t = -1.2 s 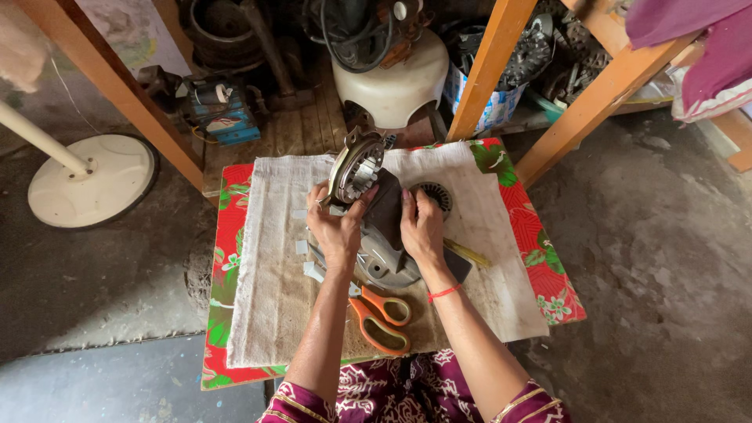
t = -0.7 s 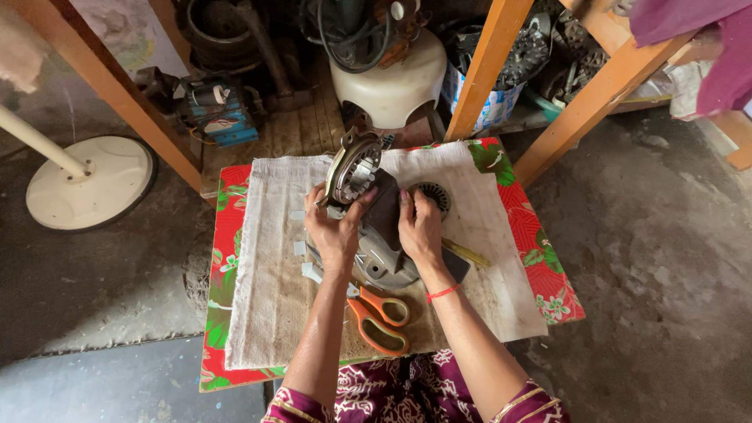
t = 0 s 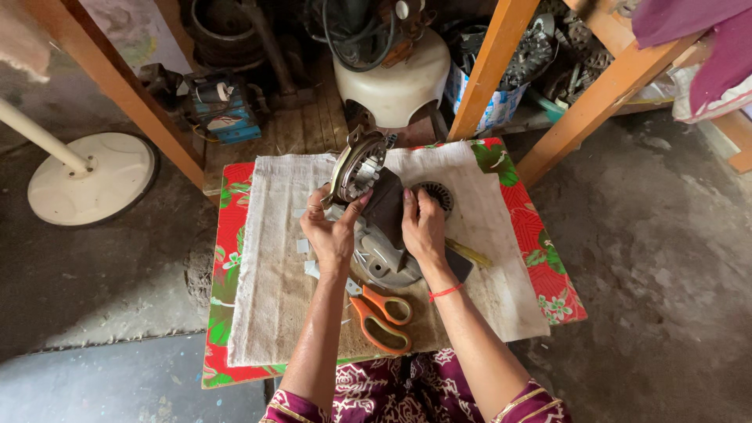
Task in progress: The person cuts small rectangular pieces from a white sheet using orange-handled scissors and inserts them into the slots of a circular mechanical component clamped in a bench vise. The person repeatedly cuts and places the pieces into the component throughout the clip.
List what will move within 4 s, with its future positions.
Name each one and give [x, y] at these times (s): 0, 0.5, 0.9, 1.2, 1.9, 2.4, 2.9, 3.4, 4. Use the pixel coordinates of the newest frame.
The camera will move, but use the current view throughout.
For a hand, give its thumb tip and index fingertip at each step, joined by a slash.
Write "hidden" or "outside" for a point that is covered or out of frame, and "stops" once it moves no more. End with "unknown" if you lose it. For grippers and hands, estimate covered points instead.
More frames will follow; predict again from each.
left hand: [363, 198]/[346, 186] [358, 198]/[338, 183] [359, 199]/[340, 188] [358, 197]/[336, 190] [356, 194]/[331, 182] [342, 197]/[334, 181] [339, 200]/[338, 183] [289, 182]/[335, 184] [310, 145]/[335, 177]
right hand: [407, 190]/[410, 202] [408, 191]/[407, 196] [408, 189]/[408, 198] [408, 189]/[406, 196] [407, 189]/[405, 194] [357, 207]/[361, 194] [348, 203]/[354, 196] [350, 199]/[359, 194] [354, 197]/[359, 192]

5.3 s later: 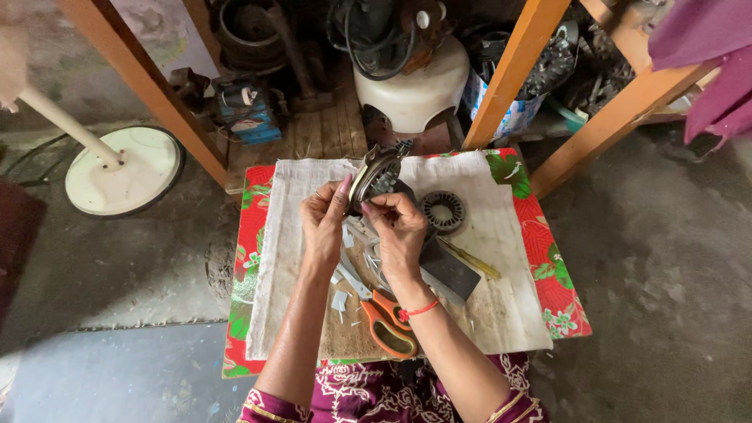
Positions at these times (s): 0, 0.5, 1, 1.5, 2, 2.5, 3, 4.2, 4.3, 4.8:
left hand: [346, 184]/[356, 190] [308, 221]/[320, 214] [341, 258]/[338, 249] [352, 259]/[351, 255] [353, 257]/[352, 256] [355, 256]/[352, 259] [357, 257]/[353, 261] [344, 256]/[345, 253] [324, 233]/[327, 229] [361, 187]/[366, 193]
right hand: [364, 207]/[371, 203] [417, 219]/[423, 211] [422, 210]/[428, 214] [408, 195]/[413, 183] [391, 192]/[394, 171] [391, 197]/[383, 169] [391, 197]/[382, 179] [405, 203]/[421, 184] [396, 213]/[420, 183] [374, 235]/[414, 186]

